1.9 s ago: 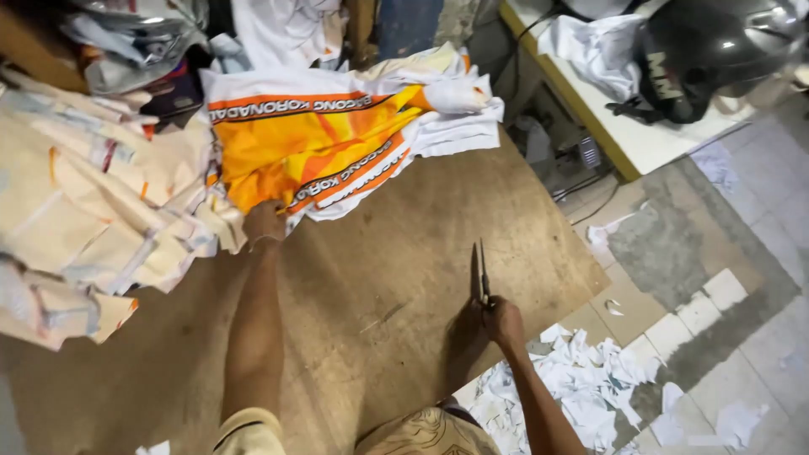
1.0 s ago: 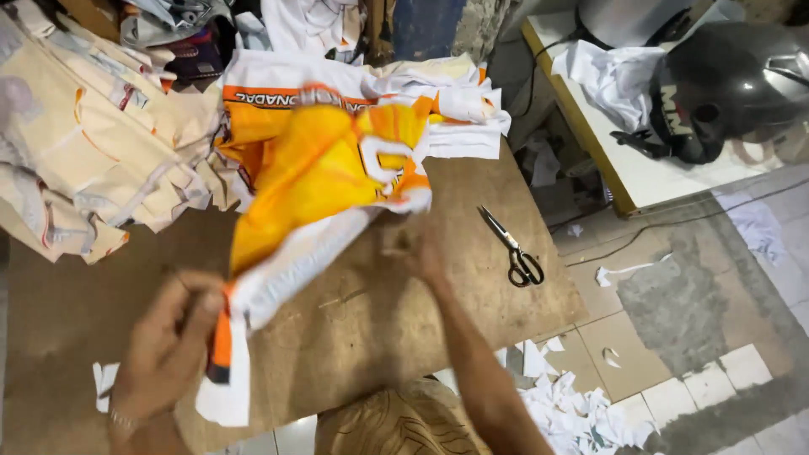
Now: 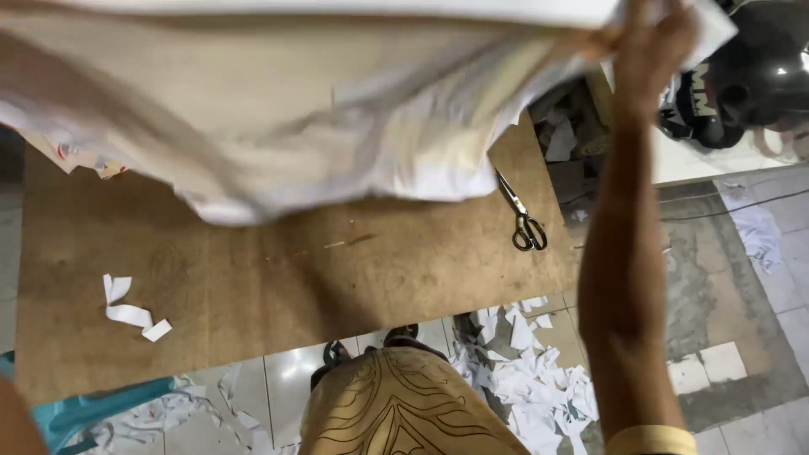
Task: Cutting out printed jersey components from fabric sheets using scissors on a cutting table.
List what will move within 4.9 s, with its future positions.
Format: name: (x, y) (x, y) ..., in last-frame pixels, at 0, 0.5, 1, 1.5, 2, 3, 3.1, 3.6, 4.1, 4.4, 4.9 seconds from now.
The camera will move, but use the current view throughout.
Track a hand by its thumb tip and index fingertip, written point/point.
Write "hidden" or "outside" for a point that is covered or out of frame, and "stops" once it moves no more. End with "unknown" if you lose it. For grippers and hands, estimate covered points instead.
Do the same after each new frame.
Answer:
orange jersey panel printed SALUDO 07: (316, 107) (304, 103) (318, 132) (323, 166) (328, 245) (337, 238) (337, 231) (333, 215) (332, 209) (335, 206) (309, 262)
small curled white fabric scrap: (129, 311) (129, 311) (102, 414) hidden hidden hidden hidden hidden hidden hidden hidden
right hand: (612, 15)/(603, 28) (601, 126)/(598, 110) (472, 196)/(474, 194) (499, 246)/(507, 237) (518, 316)/(525, 309) (496, 195)/(496, 179) (492, 182)/(492, 166) (480, 142)/(476, 131) (472, 134)/(477, 127) (458, 219)/(472, 205) (458, 272)/(472, 266)

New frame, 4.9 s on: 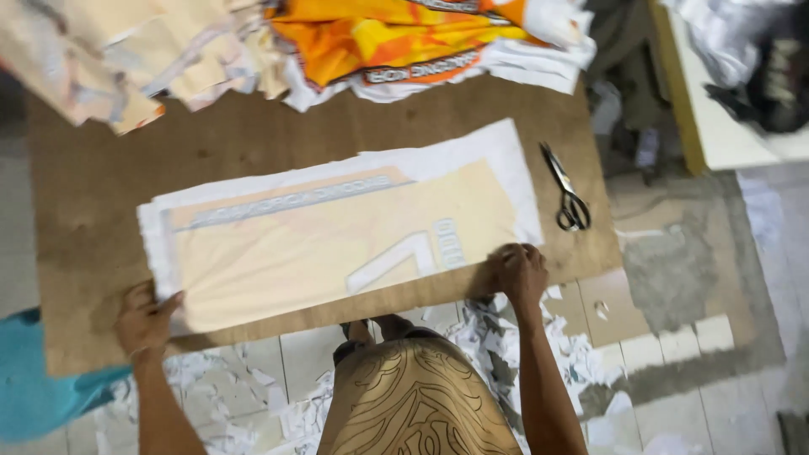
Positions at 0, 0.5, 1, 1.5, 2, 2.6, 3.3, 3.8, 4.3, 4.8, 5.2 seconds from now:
black-handled scissors: (566, 191) (566, 191) (566, 191) (569, 181) (573, 188) (548, 320) (506, 279) (505, 281) (499, 259) (497, 250) (519, 234)
orange jersey panel printed SALUDO 07: (344, 238) (314, 235) (355, 230) (360, 226) (378, 227) (362, 229) (350, 232) (352, 225) (357, 212) (348, 213) (343, 219)
left hand: (179, 283)/(155, 286) (343, 237)/(332, 210) (507, 237)/(481, 230) (489, 242)/(486, 243) (500, 241)/(494, 240) (473, 224)/(471, 199) (477, 244)/(474, 205) (478, 244)/(474, 204) (479, 243)/(471, 201) stops
right hand: (499, 254)/(511, 249) (513, 252)/(514, 248) (505, 252)/(505, 251) (564, 207)/(574, 199) (566, 215)/(574, 201) (539, 351)/(545, 329) (494, 300)/(505, 296) (491, 304)/(500, 301) (485, 274)/(490, 285) (471, 270)/(483, 280) (526, 258)/(529, 250)

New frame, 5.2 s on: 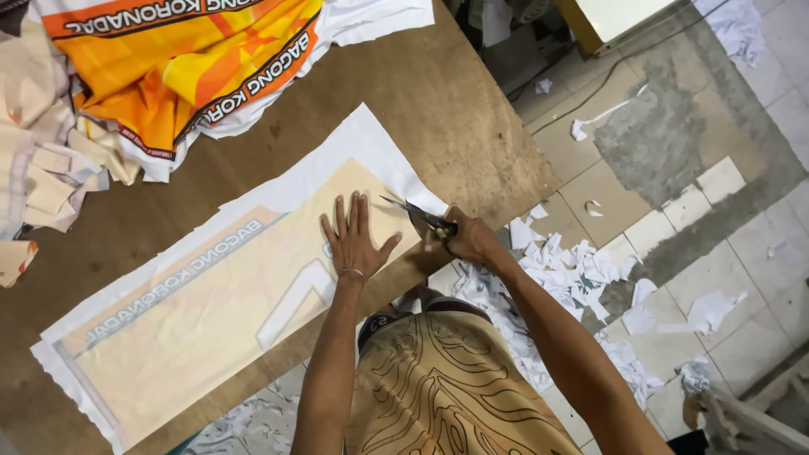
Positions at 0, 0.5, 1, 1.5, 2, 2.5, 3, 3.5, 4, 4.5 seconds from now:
black-handled scissors: (423, 216) (419, 211) (398, 194) (384, 174) (376, 128) (365, 139) (365, 132) (357, 142) (346, 157) (347, 178)
left hand: (401, 238)/(365, 195) (402, 238)/(361, 196) (403, 239)/(363, 198) (401, 234)/(376, 197) (421, 214)/(387, 185) (422, 199)/(389, 186) (421, 197)/(388, 184) (421, 197)/(388, 182) (422, 200)/(389, 182) (344, 230)/(316, 219)
right hand: (443, 236)/(446, 224) (436, 236)/(436, 222) (421, 218)/(420, 203) (408, 198)/(401, 184) (402, 141)/(373, 112) (400, 142)/(368, 125) (393, 139)/(373, 122) (391, 149)/(368, 129) (376, 170)/(359, 145) (368, 199)/(361, 170)

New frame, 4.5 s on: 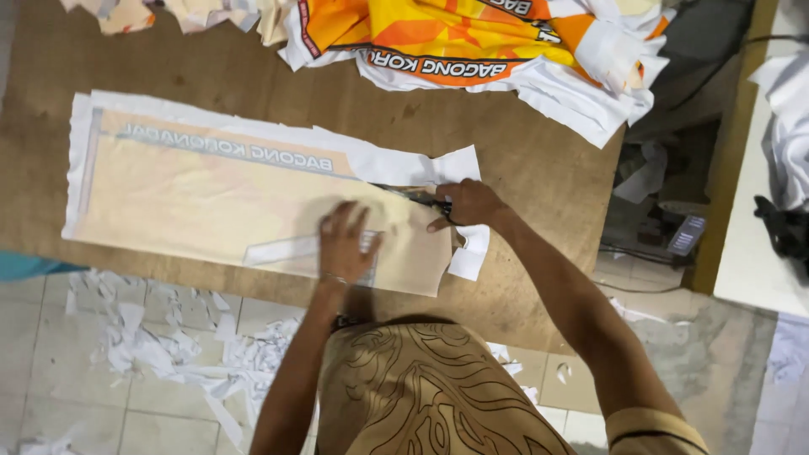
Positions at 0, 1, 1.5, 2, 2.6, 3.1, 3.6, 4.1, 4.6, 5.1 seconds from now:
black-handled scissors: (423, 200) (357, 198) (381, 181) (372, 155) (347, 152) (337, 148) (350, 156) (330, 151) (303, 147) (272, 140)
orange jersey panel printed SALUDO 07: (259, 200) (245, 208) (248, 199) (252, 196) (251, 197) (247, 195) (243, 197) (245, 197) (242, 199) (231, 195)
left hand: (385, 236)/(373, 209) (345, 239)/(330, 198) (351, 238)/(331, 198) (356, 235)/(333, 196) (354, 237)/(337, 196) (348, 235)/(336, 196) (346, 235)/(336, 198) (347, 236)/(336, 198) (343, 237)/(333, 197) (148, 194)/(119, 173)
right hand: (425, 232)/(439, 202) (356, 225)/(364, 221) (371, 212)/(401, 194) (380, 189)/(390, 153) (350, 187)/(366, 153) (342, 187)/(355, 144) (360, 187)/(371, 160) (339, 183)/(350, 152) (305, 179)/(320, 149) (272, 172)/(292, 145)

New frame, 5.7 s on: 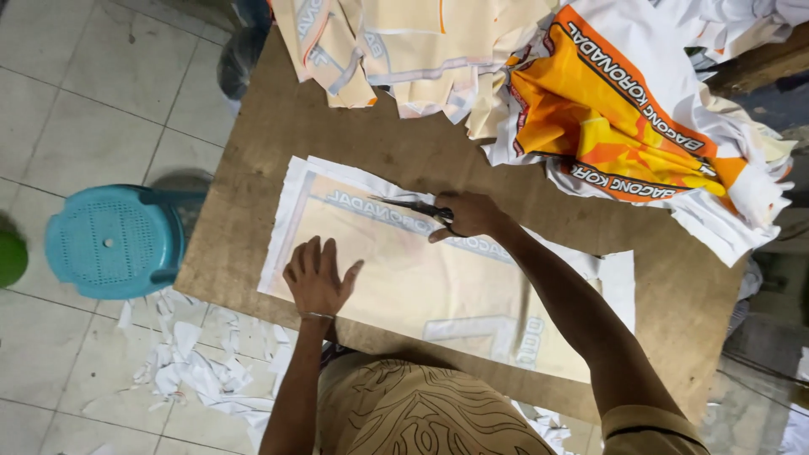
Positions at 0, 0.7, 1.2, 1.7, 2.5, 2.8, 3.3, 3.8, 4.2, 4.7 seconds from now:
black-handled scissors: (427, 210) (397, 206) (368, 196) (343, 190) (530, 307) (380, 392) (331, 381) (323, 366) (322, 363) (331, 338)
orange jersey panel printed SALUDO 07: (430, 276) (435, 276) (437, 280) (434, 288) (477, 304) (477, 310) (460, 309) stops
left hand: (361, 267)/(331, 241) (358, 268)/(329, 243) (360, 271)/(333, 240) (360, 272)/(332, 242) (330, 309)/(323, 285) (329, 305)/(321, 293) (324, 311)/(318, 298) (334, 323)/(325, 301) (328, 325)/(320, 304) (329, 325)/(318, 306)
right hand: (429, 244)/(437, 213) (397, 242)/(414, 212) (368, 234)/(386, 200) (338, 224)/(359, 190) (523, 343)/(536, 333) (365, 423)/(381, 403) (310, 402)/(323, 387) (299, 387)/(311, 386) (294, 384)/(310, 382) (311, 356)/(320, 360)

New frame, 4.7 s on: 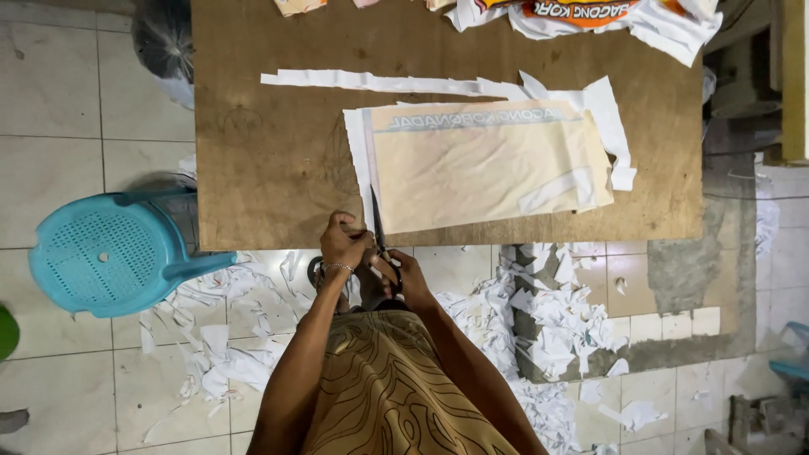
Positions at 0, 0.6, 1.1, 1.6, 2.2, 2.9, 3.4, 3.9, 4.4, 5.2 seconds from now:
black-handled scissors: (380, 236) (378, 199) (376, 171) (383, 157) (559, 155) (641, 200) (617, 178) (634, 174) (574, 198) (674, 159)
orange jersey panel printed SALUDO 07: (483, 167) (483, 163) (484, 160) (498, 163) (489, 158) (540, 176) (511, 176) outside outside hidden
long white fabric offcut: (499, 90) (499, 90) (499, 90) (499, 90) (499, 90) (437, 77) hidden hidden hidden hidden
short white fabric strip: (359, 162) (361, 166) (362, 171) (365, 222) hidden hidden hidden hidden hidden hidden
left hand: (370, 234)/(353, 221) (370, 236)/(350, 226) (369, 235)/(350, 226) (369, 287)/(364, 276) (367, 184)/(356, 186) (480, 118)/(469, 93) (471, 151)/(445, 166) outside outside outside
right hand: (370, 254)/(376, 263) (372, 200)/(375, 227) (367, 172)/(373, 196) (372, 150)/(379, 173) (548, 160)/(549, 163) (627, 191)/(616, 200) (596, 176)/(593, 183) (614, 170)/(607, 179) (566, 206)/(562, 208) (660, 182)/(663, 176)

